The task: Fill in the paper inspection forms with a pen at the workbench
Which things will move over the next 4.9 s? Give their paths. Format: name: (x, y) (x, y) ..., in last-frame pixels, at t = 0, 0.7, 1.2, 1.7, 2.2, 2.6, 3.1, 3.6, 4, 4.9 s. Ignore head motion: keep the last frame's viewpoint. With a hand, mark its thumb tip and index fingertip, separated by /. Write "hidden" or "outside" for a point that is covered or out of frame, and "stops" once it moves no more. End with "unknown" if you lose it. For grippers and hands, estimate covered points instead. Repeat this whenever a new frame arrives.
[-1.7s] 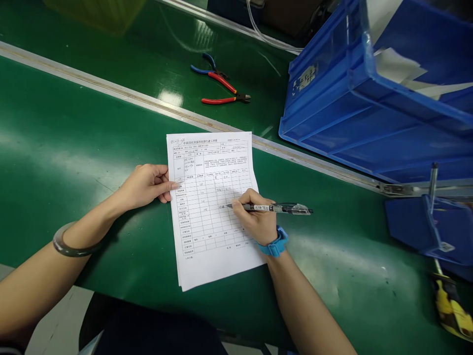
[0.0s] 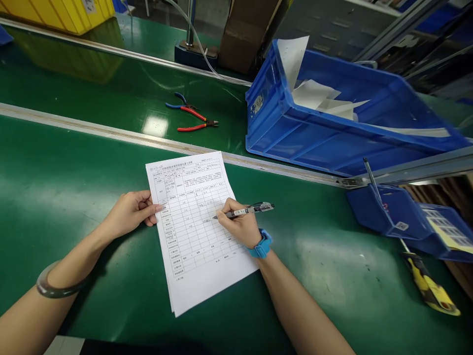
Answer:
black and clear pen: (245, 211) (245, 210) (247, 207) (246, 208) (246, 208) (246, 208) (270, 200) (269, 209) (275, 225) (222, 226)
single paper inspection form: (197, 228) (197, 227) (198, 227) (198, 227) (197, 227) (197, 226) (203, 226) (207, 220) (200, 221) (201, 221)
right hand: (219, 211)/(230, 221) (221, 211)/(233, 219) (223, 209)/(235, 217) (223, 210)/(235, 217) (223, 209)/(235, 217) (223, 209)/(235, 217) (245, 195)/(254, 206) (242, 194)/(242, 187) (239, 206)/(226, 204) (197, 224)/(208, 234)

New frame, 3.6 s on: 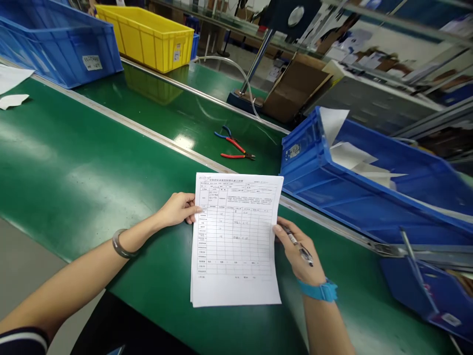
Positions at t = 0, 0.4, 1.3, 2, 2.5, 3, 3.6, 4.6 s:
black and clear pen: (297, 246) (310, 256) (253, 246) (252, 246) (252, 246) (256, 245) (254, 246) (266, 243)
single paper inspection form: (236, 237) (232, 235) (231, 235) (231, 235) (230, 235) (230, 234) (229, 233) (226, 234)
right hand: (273, 224)/(271, 218) (277, 230)/(261, 227) (229, 237)/(237, 249) (225, 236)/(236, 249) (226, 237)/(237, 250) (231, 235)/(242, 249) (228, 237)/(238, 249) (241, 233)/(251, 246)

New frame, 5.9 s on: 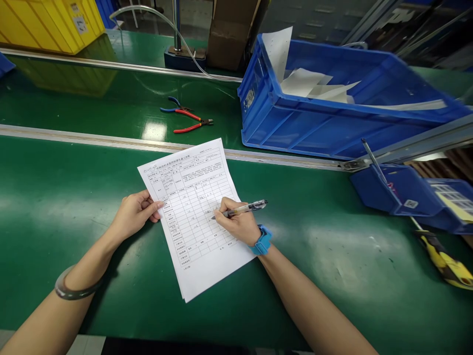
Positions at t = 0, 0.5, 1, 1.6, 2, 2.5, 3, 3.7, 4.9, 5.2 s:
black and clear pen: (240, 210) (241, 210) (242, 210) (242, 210) (241, 210) (242, 210) (247, 205) (250, 205) (259, 199) (262, 201)
right hand: (215, 211)/(228, 219) (216, 212)/(229, 219) (218, 210)/(231, 218) (218, 211)/(231, 219) (218, 210)/(232, 218) (218, 211)/(231, 218) (223, 207)/(235, 214) (226, 206)/(238, 214) (233, 194)/(237, 201) (246, 183)/(243, 173)

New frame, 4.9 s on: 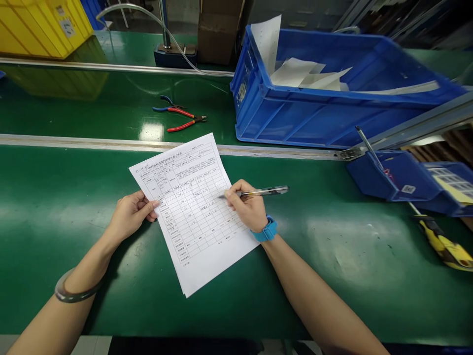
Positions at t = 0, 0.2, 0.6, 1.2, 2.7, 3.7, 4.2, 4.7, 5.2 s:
black and clear pen: (253, 193) (257, 195) (253, 199) (245, 198) (231, 199) (230, 199) (229, 200) (229, 201) (222, 203)
single paper inspection form: (192, 212) (198, 209) (200, 212) (109, 200) (88, 204) stops
stack of paper inspection forms: hidden hidden (209, 210) (210, 214) (202, 216) stops
left hand: (159, 203)/(157, 201) (158, 202)/(159, 201) (154, 198)/(155, 197) (62, 182)/(65, 172) (187, 245)/(178, 196) stops
right hand: (228, 190)/(232, 196) (240, 178)/(237, 169) (227, 190)/(232, 179) (229, 187)/(230, 177) (206, 201)/(212, 207) (206, 202)/(215, 208) (202, 202)/(213, 209) (204, 202)/(215, 208) (197, 206)/(209, 212)

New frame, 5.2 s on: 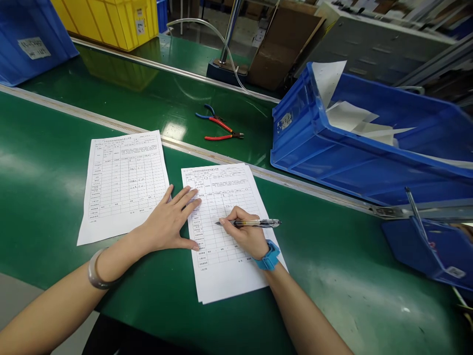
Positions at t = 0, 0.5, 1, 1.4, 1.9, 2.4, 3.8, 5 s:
black and clear pen: (248, 223) (251, 222) (250, 223) (252, 222) (258, 221) (266, 219) stops
right hand: (221, 218)/(232, 227) (223, 216)/(233, 226) (222, 217)/(234, 227) (224, 215)/(236, 227) (232, 213)/(242, 225) (237, 214)/(248, 224) stops

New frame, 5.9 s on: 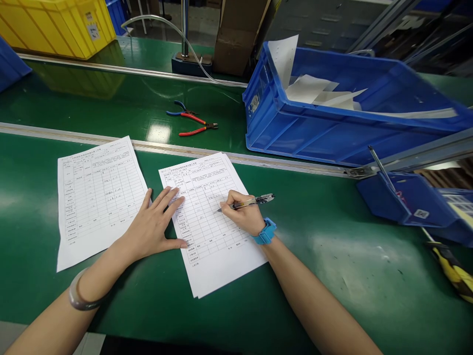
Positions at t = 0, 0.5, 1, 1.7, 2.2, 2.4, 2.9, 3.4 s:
black and clear pen: (247, 203) (246, 203) (247, 202) (252, 202) (249, 204) (248, 203) (255, 200) (256, 197)
right hand: (222, 203)/(235, 211) (222, 203)/(235, 211) (223, 204)/(236, 212) (224, 202)/(237, 210) (224, 202)/(237, 212) (224, 203)/(238, 211) (229, 199)/(243, 208) (231, 199)/(244, 206)

